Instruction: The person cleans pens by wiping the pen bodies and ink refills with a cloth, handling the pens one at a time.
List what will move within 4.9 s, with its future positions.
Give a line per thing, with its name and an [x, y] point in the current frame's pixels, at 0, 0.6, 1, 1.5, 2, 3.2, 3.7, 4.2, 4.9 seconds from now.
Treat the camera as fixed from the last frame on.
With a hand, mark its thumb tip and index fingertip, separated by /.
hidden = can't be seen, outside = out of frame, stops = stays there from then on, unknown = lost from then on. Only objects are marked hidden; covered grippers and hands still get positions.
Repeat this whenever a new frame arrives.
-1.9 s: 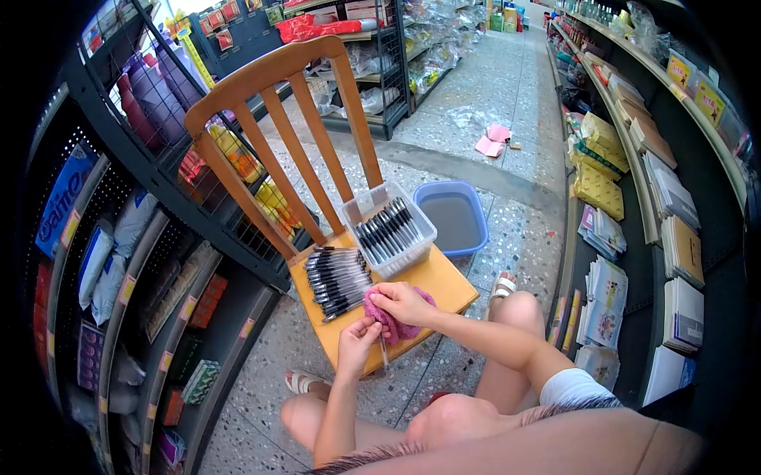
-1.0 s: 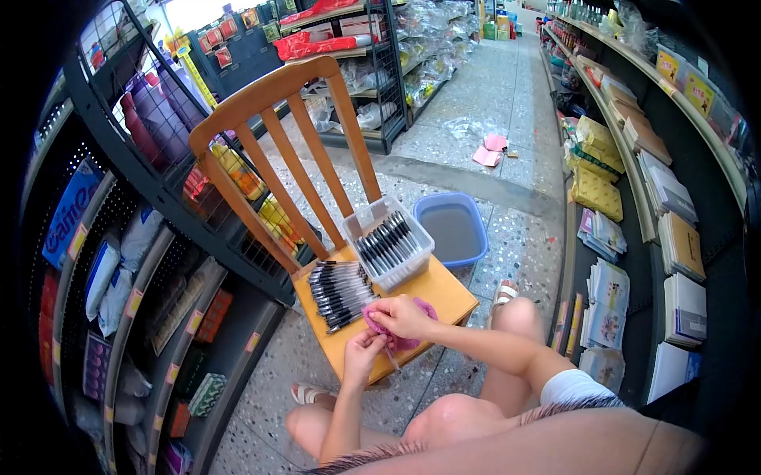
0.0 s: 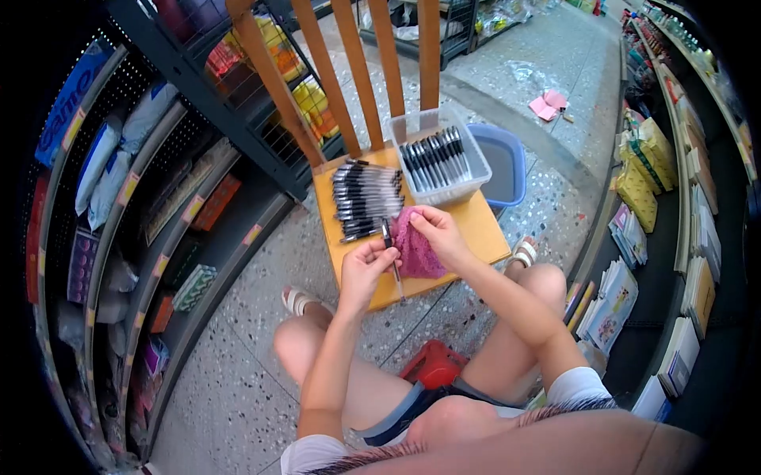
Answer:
pink cloth: [416, 246] [413, 244] [419, 248] [425, 257] stops
clear pen with black grip: [392, 256] [402, 259] [401, 259] [395, 270] [383, 267] [375, 264] [364, 262] [353, 261] [355, 257]
left hand: [393, 250]/[394, 245] [408, 264]/[404, 256] [405, 264]/[404, 260] [370, 239]/[377, 236] [363, 239]/[369, 234] [349, 237]/[358, 232] [333, 235]/[339, 230] [321, 232]/[325, 233] [318, 230]/[323, 232]
right hand: [411, 215]/[404, 219] [408, 221]/[410, 212] [402, 227]/[396, 222] [389, 259]/[383, 260] [385, 267]/[388, 277] [382, 276]/[381, 284] [384, 282]/[382, 287] [384, 285]/[389, 289] [391, 281]/[398, 278]

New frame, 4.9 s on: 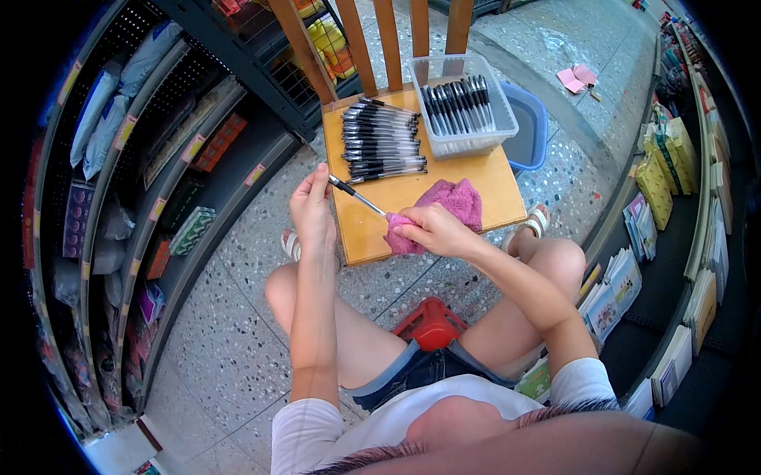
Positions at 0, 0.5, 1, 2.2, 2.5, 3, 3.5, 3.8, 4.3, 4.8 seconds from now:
pink cloth: [438, 211] [433, 211] [433, 209] [437, 211] [433, 216] [425, 223] [431, 223] stops
clear pen with black grip: [360, 199] [361, 207] [397, 220] [363, 198] [363, 196] [390, 166] [460, 94] [475, 91] [464, 110] [456, 114]
left hand: [321, 167]/[328, 170] [324, 167]/[331, 174] [382, 176]/[383, 182] [328, 161]/[334, 166] [324, 158]/[332, 161] [349, 125]/[358, 129] [424, 44]/[431, 52] [457, 46]/[456, 58] [463, 73]/[459, 76] [462, 75]/[457, 78]
right hand: [398, 230]/[406, 228] [418, 198]/[413, 202] [392, 210]/[390, 217] [403, 237]/[401, 234] [415, 217]/[413, 204] [432, 193]/[426, 180] [491, 134]/[490, 122] [505, 126]/[500, 113] [503, 131]/[497, 114] [495, 139]/[488, 119]

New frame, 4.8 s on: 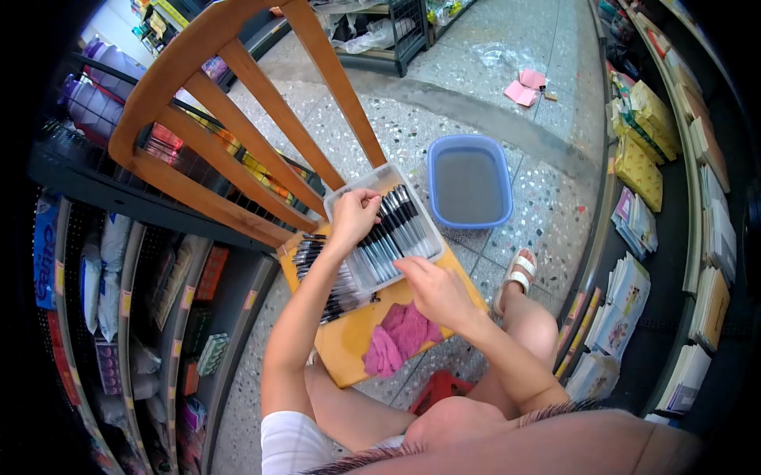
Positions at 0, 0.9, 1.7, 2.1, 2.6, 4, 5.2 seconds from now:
pink cloth: [400, 338] [400, 338] [400, 338] [409, 324] [398, 332] [392, 326] [391, 324]
clear pen with black grip: [352, 309] [341, 313] [333, 316] [336, 330] [356, 337] [375, 342] [371, 336]
left hand: [378, 198]/[377, 198] [300, 313]/[304, 306] [311, 332]/[322, 324] [311, 335]/[319, 326] [347, 345]/[351, 329] [371, 360]/[371, 345] [366, 357]/[360, 347]
right hand: [415, 280]/[401, 264] [358, 324]/[351, 319] [346, 349]/[344, 341] [382, 366]/[370, 360] [385, 336]/[383, 330] [370, 335]/[362, 325] [365, 336]/[361, 328]

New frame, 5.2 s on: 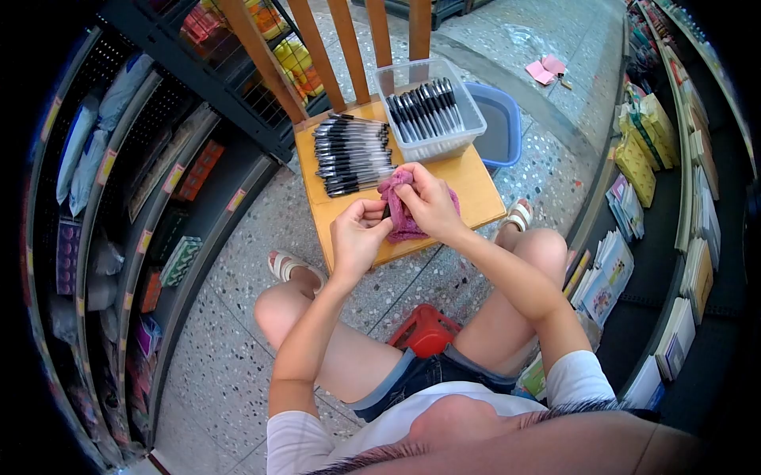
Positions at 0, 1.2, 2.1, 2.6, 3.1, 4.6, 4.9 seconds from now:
clear pen with black grip: [385, 217] [387, 224] [392, 196] [388, 200] [382, 219] [374, 221] [376, 215]
left hand: [391, 218]/[386, 206] [391, 214]/[395, 206] [391, 214]/[392, 208] [392, 214]/[391, 209] [363, 189]/[375, 184] [348, 189]/[352, 185] [361, 195]/[366, 186]
right hand: [399, 188]/[396, 179] [402, 183]/[391, 178] [407, 179]/[392, 181] [394, 189]/[381, 185] [381, 213]/[372, 220] [375, 224]/[372, 236] [381, 219]/[378, 234]

